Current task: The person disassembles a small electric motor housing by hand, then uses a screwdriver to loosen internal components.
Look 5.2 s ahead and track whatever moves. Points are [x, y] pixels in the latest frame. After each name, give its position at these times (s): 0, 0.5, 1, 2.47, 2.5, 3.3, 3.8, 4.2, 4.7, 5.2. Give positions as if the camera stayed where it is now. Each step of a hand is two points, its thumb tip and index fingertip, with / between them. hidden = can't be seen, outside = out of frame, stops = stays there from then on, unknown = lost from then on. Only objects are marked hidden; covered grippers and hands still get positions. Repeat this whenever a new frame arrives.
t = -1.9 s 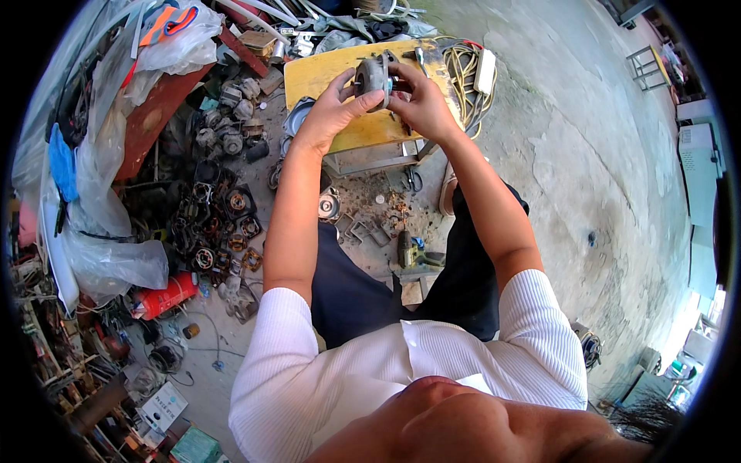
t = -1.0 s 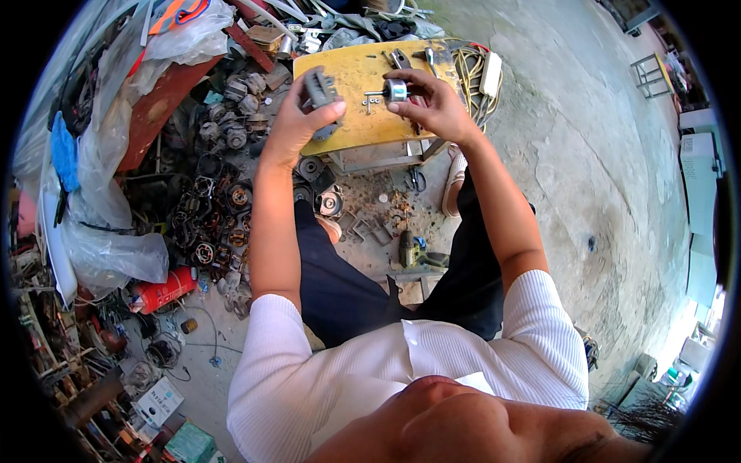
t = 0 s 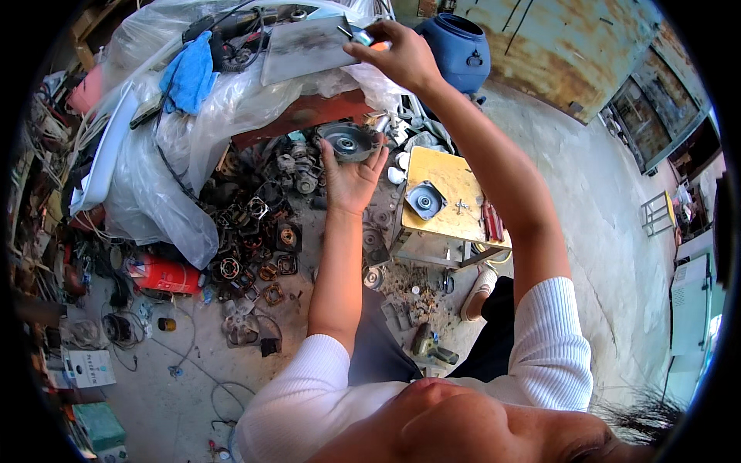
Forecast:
grey metal motor end housing: [347, 141] [335, 141] [339, 139] [355, 137] [353, 138] [396, 151] [394, 147] [390, 146] [391, 146] [408, 144]
metal motor rotor with shaft: [361, 37] [335, 26] [335, 26] hidden hidden hidden hidden hidden hidden hidden
left hand: [317, 143]/[352, 124] [309, 142]/[347, 120] [306, 144]/[346, 122] [316, 140]/[364, 119] [315, 140]/[361, 120] [377, 138]/[403, 138] [379, 133]/[400, 132] [386, 135]/[395, 130] [379, 133]/[395, 134] [392, 129]/[410, 133]
right hand: [350, 51]/[369, 34] [331, 36]/[343, 17] [346, 26]/[331, 15] [381, 37]/[370, 20] [386, 52]/[375, 33] [509, 196]/[510, 194] [451, 277]/[442, 275] [416, 325]/[418, 325] [453, 293]/[453, 293] [473, 272]/[475, 268]

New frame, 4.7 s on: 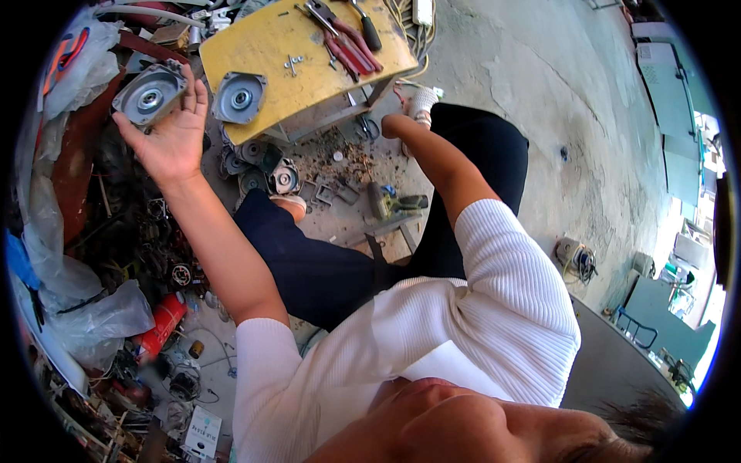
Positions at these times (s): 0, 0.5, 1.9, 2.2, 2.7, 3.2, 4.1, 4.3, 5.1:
grey metal motor end housing: [149, 96] [169, 69] [179, 65] [195, 82] [190, 103] [195, 90] [207, 82] [210, 81] [221, 70]
long black-handled screwdriver: hidden hidden [446, 29] outside [300, 71] [314, 69] [314, 81] [313, 85] [306, 93]
left hand: [116, 114]/[151, 74] [130, 88]/[169, 51] [139, 87]/[180, 45] [152, 91]/[195, 55] [139, 116]/[189, 66] [146, 95]/[195, 51] [167, 79]/[206, 40] [167, 78]/[210, 37] [181, 59]/[220, 34]
right hand: [384, 133]/[384, 132] [395, 98]/[396, 92] [443, 17]/[439, 19] outside [327, 86]/[311, 59] [341, 79]/[323, 65] [340, 88]/[315, 73] [340, 90]/[311, 73] [324, 112]/[308, 85]

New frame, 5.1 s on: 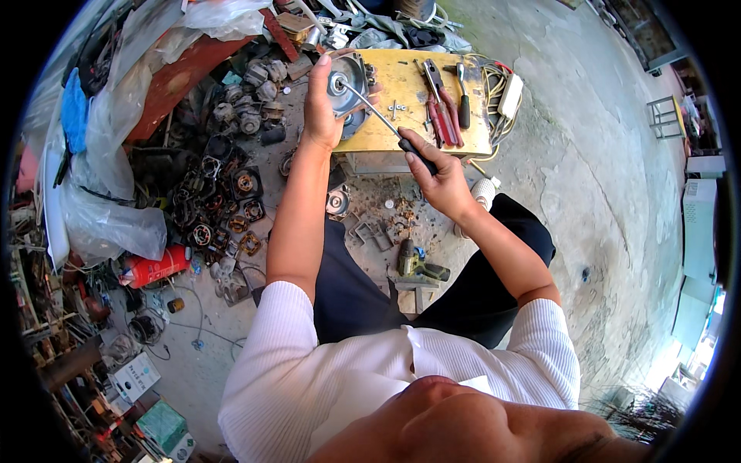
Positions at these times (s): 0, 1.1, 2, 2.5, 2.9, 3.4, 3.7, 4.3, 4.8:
long black-handled screwdriver: [399, 138] [413, 131] [411, 138] [393, 128] [403, 137] [409, 138] [414, 140] [391, 133] [398, 128]
left hand: [319, 57]/[354, 54] [309, 56]/[355, 49] [309, 60]/[355, 48] [319, 57]/[354, 55] [303, 57]/[353, 51] [314, 57]/[360, 52] [327, 58]/[364, 54] [313, 55]/[357, 52] [308, 58]/[351, 54]
right hand: [407, 159]/[403, 132] [427, 143]/[409, 123] [421, 153]/[402, 127] [404, 158]/[393, 128] [409, 156]/[395, 130] [416, 155]/[401, 129] [421, 153]/[403, 130] [396, 156]/[390, 125] [401, 145]/[396, 115]

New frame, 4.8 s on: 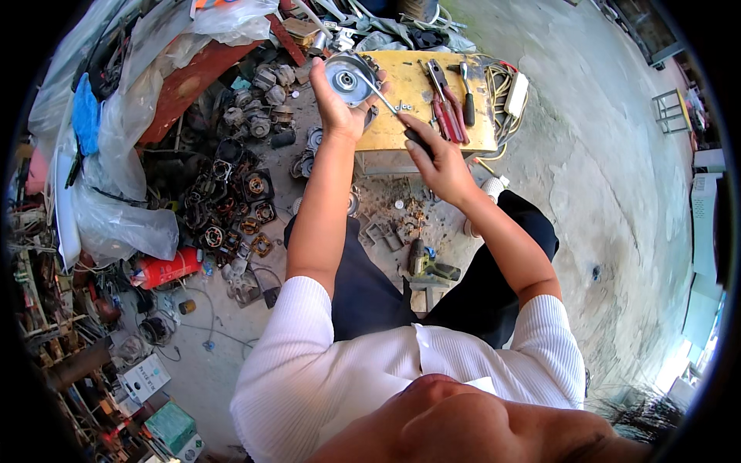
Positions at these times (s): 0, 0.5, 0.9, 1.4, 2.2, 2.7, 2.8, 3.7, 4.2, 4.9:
grey metal motor end housing: [348, 80] [350, 82] [355, 82] [363, 83] [339, 81] [355, 84] [357, 84] [367, 83] [363, 87] [350, 86]
long black-handled screwdriver: [405, 126] [411, 133] [417, 133] [402, 130] [416, 138] [415, 138] [416, 139] [408, 134] [402, 133] [412, 140]
left hand: [315, 60]/[357, 56] [312, 58]/[358, 49] [329, 57]/[365, 50] [343, 61]/[365, 52] [302, 62]/[346, 51] [322, 61]/[355, 49] [330, 63]/[355, 48] [353, 62]/[357, 46] [345, 64]/[352, 51] [314, 62]/[352, 51]
right hand: [408, 143]/[402, 113] [418, 148]/[404, 125] [423, 148]/[410, 121] [409, 153]/[399, 120] [426, 143]/[406, 121] [428, 147]/[406, 123] [430, 146]/[408, 122] [415, 150]/[401, 124] [415, 162]/[401, 125] [421, 151]/[401, 128]

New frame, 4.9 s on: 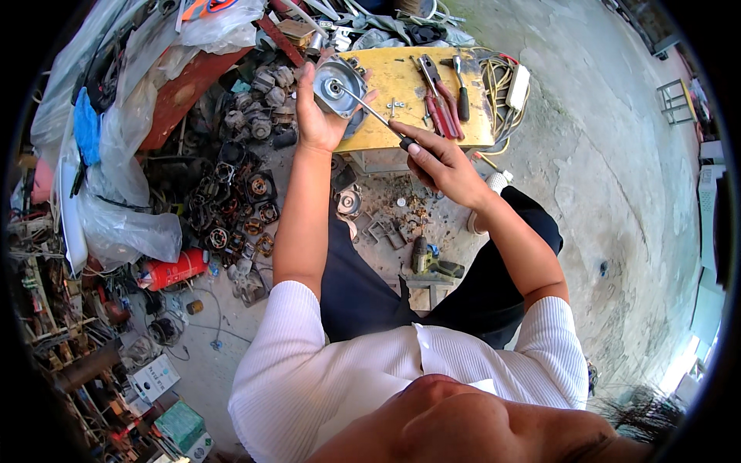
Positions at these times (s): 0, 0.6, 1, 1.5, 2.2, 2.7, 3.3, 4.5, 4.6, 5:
grey metal motor end housing: [338, 87] [342, 90] [345, 91] [349, 93] [339, 88] [340, 89] [348, 88] [387, 104] [381, 99] [385, 98]
long black-handled screwdriver: [402, 138] [400, 139] [399, 144] [393, 142] [395, 130] [405, 139] [394, 142] [446, 123] [446, 125] [468, 99]
left hand: [300, 65]/[340, 51] [326, 73]/[347, 51] [326, 70]/[348, 50] [336, 71]/[350, 54] [312, 66]/[346, 55] [305, 65]/[347, 52] [327, 67]/[346, 51] [365, 63]/[412, 83] [357, 64]/[399, 78] [359, 62]/[402, 70]
right hand: [411, 149]/[391, 127] [416, 147]/[393, 134] [409, 151]/[388, 129] [396, 158]/[385, 131] [405, 154]/[390, 122] [412, 150]/[394, 129] [401, 151]/[386, 129] [441, 125]/[430, 106] [446, 133]/[434, 114] [445, 105]/[449, 106]

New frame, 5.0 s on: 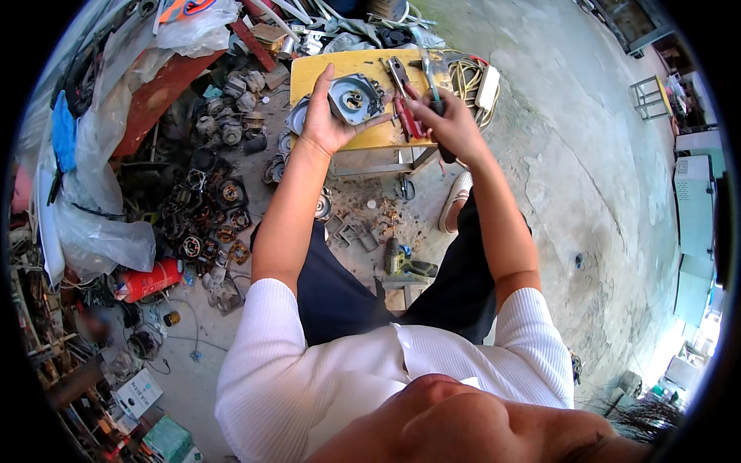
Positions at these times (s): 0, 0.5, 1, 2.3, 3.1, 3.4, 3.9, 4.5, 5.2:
grey metal motor end housing: [353, 100] [336, 98] [354, 112] [301, 99] [307, 111] [311, 111] [319, 111] stops
long black-handled screwdriver: [435, 98] [414, 86] [381, 101] [380, 94] [369, 109] [377, 111] [379, 113] [377, 121] [386, 117]
dark slotted bearing retainer ring: [353, 101] [386, 90] hidden hidden [382, 85] stops
pale blue-grey washer ring: hidden [335, 97] [355, 111] [363, 96] stops
left hand: [327, 64]/[370, 72] [310, 68]/[346, 70] [335, 80]/[365, 82] [266, 73]/[307, 69] [277, 77]/[319, 80] [288, 79]/[316, 76] [302, 80]/[324, 80] [301, 83]/[330, 83] [312, 94]/[333, 83]
right hand: [412, 105]/[416, 106] [389, 97]/[396, 102] [358, 114]/[368, 105] [376, 105]/[365, 81] [404, 118]/[373, 108] [411, 120]/[381, 110] [410, 122]/[381, 109] [407, 125]/[382, 115] [413, 123]/[389, 112]

